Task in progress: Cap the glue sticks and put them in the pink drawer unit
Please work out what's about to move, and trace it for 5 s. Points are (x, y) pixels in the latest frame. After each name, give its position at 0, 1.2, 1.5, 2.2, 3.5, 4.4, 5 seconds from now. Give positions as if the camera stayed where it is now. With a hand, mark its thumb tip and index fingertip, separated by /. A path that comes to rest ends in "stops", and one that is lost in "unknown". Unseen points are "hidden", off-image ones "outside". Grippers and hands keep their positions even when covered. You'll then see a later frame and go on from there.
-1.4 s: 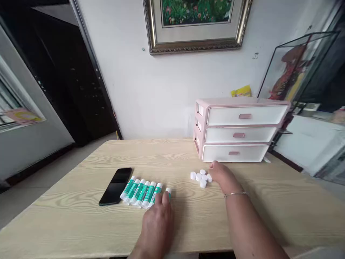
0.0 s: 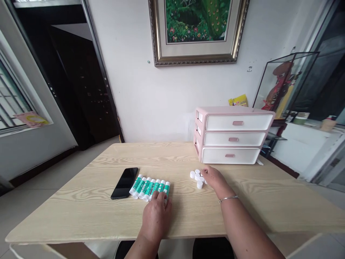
left hand: (167, 198)/(166, 200) (166, 199)/(168, 203) (166, 200)/(168, 204) (167, 202)/(169, 206) stops
right hand: (202, 171)/(202, 173) (202, 172)/(199, 170) (203, 172)/(201, 169) (208, 170)/(207, 169) (210, 186)/(214, 191) (200, 174)/(194, 170) (193, 179)/(191, 178)

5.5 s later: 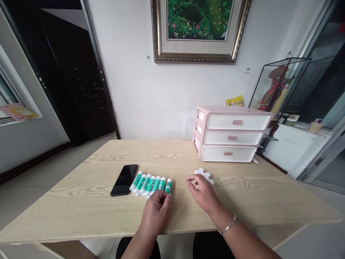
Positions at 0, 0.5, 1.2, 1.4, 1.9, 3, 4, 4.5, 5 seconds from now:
left hand: (170, 195)/(170, 202) (146, 181)/(150, 217) (149, 158)/(153, 182) (151, 160)/(154, 185) (144, 162)/(153, 187) (150, 166)/(155, 192) (146, 166)/(153, 191) (149, 164)/(154, 189) (145, 162)/(155, 185)
right hand: (187, 182)/(186, 183) (194, 174)/(193, 203) (192, 155)/(190, 177) (191, 157)/(190, 178) (194, 159)/(190, 181) (191, 163)/(190, 186) (198, 162)/(194, 185) (194, 163)/(190, 186) (196, 158)/(192, 178)

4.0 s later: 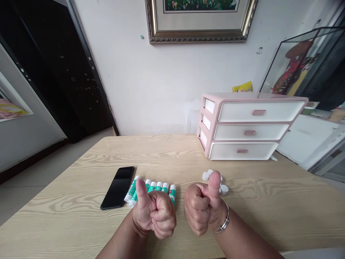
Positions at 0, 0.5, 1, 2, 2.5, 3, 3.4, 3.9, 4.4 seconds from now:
left hand: (140, 176)/(151, 211) (144, 173)/(153, 207) (140, 170)/(154, 202) (139, 171)/(155, 199) (140, 171)/(154, 199) (138, 171)/(153, 199) (137, 172)/(153, 199) (156, 172)/(156, 193) (173, 194)/(173, 196)
right hand: (211, 168)/(206, 201) (204, 168)/(200, 199) (207, 162)/(203, 191) (208, 160)/(202, 185) (211, 161)/(203, 187) (212, 161)/(203, 187) (212, 162)/(203, 188) (199, 159)/(200, 183) (215, 177)/(217, 186)

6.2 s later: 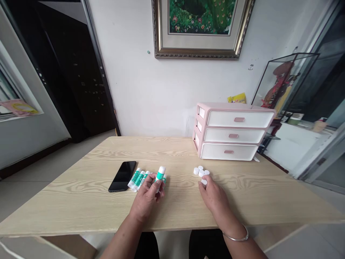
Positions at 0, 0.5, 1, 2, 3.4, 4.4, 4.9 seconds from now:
green and white glue stick: (159, 178) (170, 185) (172, 177) (171, 174) (160, 177) (176, 180) (180, 183)
white glue stick cap: (204, 183) (197, 180) (185, 168) (178, 174) (165, 183) (182, 182) (186, 186)
left hand: (161, 178)/(160, 179) (174, 189)/(174, 181) (176, 184)/(176, 176) (177, 182)/(180, 174) (165, 180)/(164, 194) (175, 188)/(178, 186) (182, 190)/(180, 194)
right hand: (202, 183)/(202, 180) (195, 178)/(194, 176) (189, 164)/(183, 163) (181, 175)/(176, 168) (200, 163)/(198, 159) (198, 172)/(194, 168) (195, 173)/(192, 171)

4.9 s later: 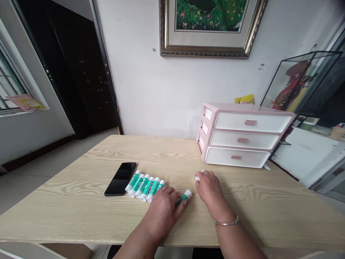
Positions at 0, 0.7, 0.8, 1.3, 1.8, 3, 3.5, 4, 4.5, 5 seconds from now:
green and white glue stick: (183, 199) (181, 182) stops
green and white glue stick: (160, 186) (164, 184) (166, 184) (171, 184) (174, 186) (168, 188) (160, 194) (160, 196) (168, 189) (172, 174)
white glue stick cap: (188, 194) hidden hidden hidden hidden hidden hidden hidden (189, 177) (189, 177)
white glue stick cap: (198, 178) (182, 181) (184, 178) (182, 175) (180, 179) (172, 183) (163, 186) (162, 191) (172, 184) (174, 168)
white glue stick cap: hidden (205, 180) (205, 180) (205, 180) (205, 180) (205, 180) (205, 180) (205, 180) (204, 176) (203, 173)
left hand: (184, 199)/(181, 203) (162, 192)/(167, 186) (163, 192)/(168, 185) (168, 189)/(172, 183) (176, 189)/(178, 181) (173, 189)/(175, 188) (162, 180)/(162, 201) (163, 184)/(161, 204) (175, 189)/(173, 192) (169, 179)/(171, 168)
right hand: (199, 179)/(195, 176) (183, 182)/(179, 178) (185, 179)/(181, 175) (184, 174)/(183, 171) (184, 176)/(181, 173) (184, 177)/(180, 170) (183, 184)/(175, 181) (184, 182)/(176, 179) (192, 177)/(184, 173) (204, 171)/(198, 167)

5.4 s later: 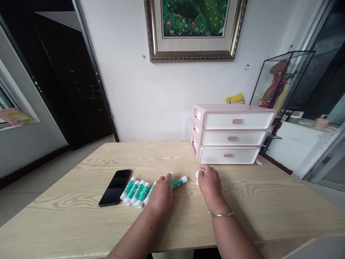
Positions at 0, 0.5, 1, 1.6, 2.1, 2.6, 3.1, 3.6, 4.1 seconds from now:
green and white glue stick: (170, 178) (175, 184) (171, 186) (171, 186) (171, 186) (171, 186) hidden hidden hidden
green and white glue stick: (150, 193) (150, 193) (154, 187) (159, 189) (159, 189) (163, 182) (166, 182) (165, 184) (162, 187)
white glue stick cap: (171, 174) (177, 179) (175, 178) (175, 178) (175, 178) (175, 178) hidden hidden hidden
white glue stick cap: (198, 176) (197, 174) (196, 174) (193, 176) (192, 176) (183, 171) (179, 174) (174, 180) (170, 182)
left hand: (168, 183)/(171, 175) (175, 185)/(176, 185) (155, 188)/(153, 188) (160, 190)/(158, 191) (159, 190)/(158, 191) (169, 182)/(169, 180) (171, 187)/(173, 183) (172, 193)/(176, 191) (167, 185)/(170, 194)
right hand: (203, 171)/(199, 168) (198, 176)/(195, 171) (197, 176)/(195, 171) (194, 178)/(191, 174) (194, 179)/(189, 175) (183, 170)/(183, 165) (181, 174)/(178, 167) (177, 181)/(173, 174) (174, 186)/(170, 174)

